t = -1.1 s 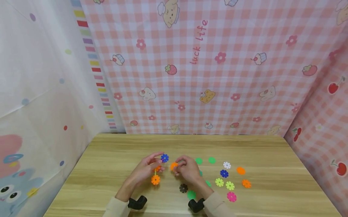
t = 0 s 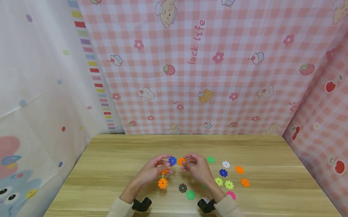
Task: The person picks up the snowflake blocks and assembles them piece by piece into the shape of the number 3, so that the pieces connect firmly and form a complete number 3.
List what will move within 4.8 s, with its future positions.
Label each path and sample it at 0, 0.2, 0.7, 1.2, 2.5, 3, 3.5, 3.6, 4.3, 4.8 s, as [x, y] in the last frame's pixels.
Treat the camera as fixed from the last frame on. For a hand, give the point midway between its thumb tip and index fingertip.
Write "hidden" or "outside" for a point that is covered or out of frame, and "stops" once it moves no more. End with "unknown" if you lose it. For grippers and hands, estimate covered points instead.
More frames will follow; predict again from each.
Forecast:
orange snowflake block: [181, 162] [181, 162] [182, 162] [182, 163] [180, 163] [178, 164] [176, 166] [175, 166] [172, 164] [172, 165]
right hand: [182, 159] [181, 159] [180, 160] [182, 161] [183, 162] [183, 175] [180, 182] [180, 182] [181, 185] [181, 186]

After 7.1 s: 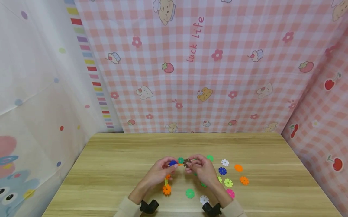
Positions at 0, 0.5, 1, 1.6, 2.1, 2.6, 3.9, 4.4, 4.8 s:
brown snowflake block: [187, 163] [187, 162] [188, 161] [188, 161] [186, 161] [182, 161] [181, 162] stops
right hand: [187, 159] [187, 159] [188, 158] [188, 158] [189, 158] [191, 166] [188, 189] stops

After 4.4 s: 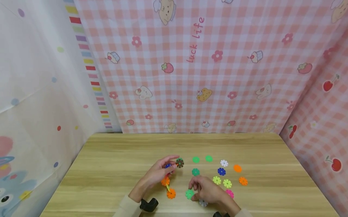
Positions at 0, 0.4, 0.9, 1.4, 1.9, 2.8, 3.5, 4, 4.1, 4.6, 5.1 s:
green snowflake block: [190, 194] [190, 194] [190, 194] [189, 186] [190, 168] [189, 166] stops
right hand: [189, 190] [189, 190] [189, 191] [191, 181] [192, 165] [189, 165] [190, 165] [190, 165] [190, 165] [189, 164] [193, 166]

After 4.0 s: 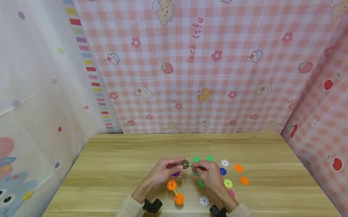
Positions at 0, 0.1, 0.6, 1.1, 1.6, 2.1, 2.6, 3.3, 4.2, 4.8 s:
white snowflake block: [204, 201] [204, 201] [204, 201] [204, 201] [204, 201] [204, 201] [204, 201] [207, 199] [203, 176] [201, 167]
right hand: [191, 165] [190, 165] [190, 164] [193, 166] [200, 177] [202, 196] [202, 199] [203, 195] [203, 173] [199, 165]

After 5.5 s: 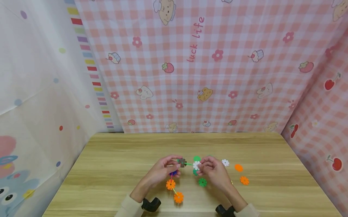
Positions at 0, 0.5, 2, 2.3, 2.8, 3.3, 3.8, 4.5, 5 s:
multicolored snowflake block chain: [171, 184] [172, 184] [173, 186] [172, 186] [169, 186] [169, 188] [167, 188] [166, 188] [164, 188]
brown snowflake block: [183, 163] [183, 163] [184, 163] [183, 163] [179, 164] [177, 164] [175, 165] [174, 164] [172, 165]
green snowflake block: [189, 164] [189, 165] [190, 164] [189, 164] [184, 164] [183, 165] [181, 165] stops
white snowflake block: [197, 165] [195, 165] [195, 165] [194, 165] [190, 165] [188, 165] [187, 165] [186, 167] [184, 168]
pink snowflake block: [230, 195] [230, 195] [230, 195] [230, 195] [230, 195] [230, 195] [230, 193] [230, 191] [216, 173]
right hand: [198, 162] [196, 162] [196, 162] [197, 162] [213, 174] [226, 186] [226, 189] [226, 187] [215, 170]

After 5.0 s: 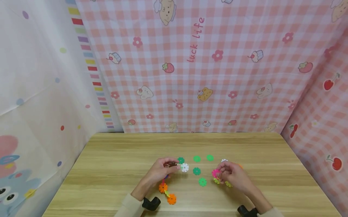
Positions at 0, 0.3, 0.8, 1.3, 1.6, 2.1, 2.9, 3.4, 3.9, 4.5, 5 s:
multicolored snowflake block chain: [164, 187] [163, 188] [165, 189] [170, 192] [171, 193] [173, 194] [171, 193] [167, 192] [161, 192] stops
white snowflake block: [184, 168] [184, 167] [184, 167] [186, 165] [187, 164] [187, 165] [187, 165] [182, 164] [175, 166] stops
pink snowflake block: [216, 173] [204, 172] [194, 170] [193, 169] [193, 169] [193, 168] [192, 168] [187, 168] [180, 169] stops
left hand: [179, 163] [180, 164] [181, 161] [183, 160] [184, 160] [184, 159] [184, 160] [179, 159] [173, 160] stops
right hand: [214, 170] [203, 170] [193, 169] [192, 169] [192, 168] [192, 168] [191, 168] [189, 166] [185, 160] [181, 158] [180, 158]

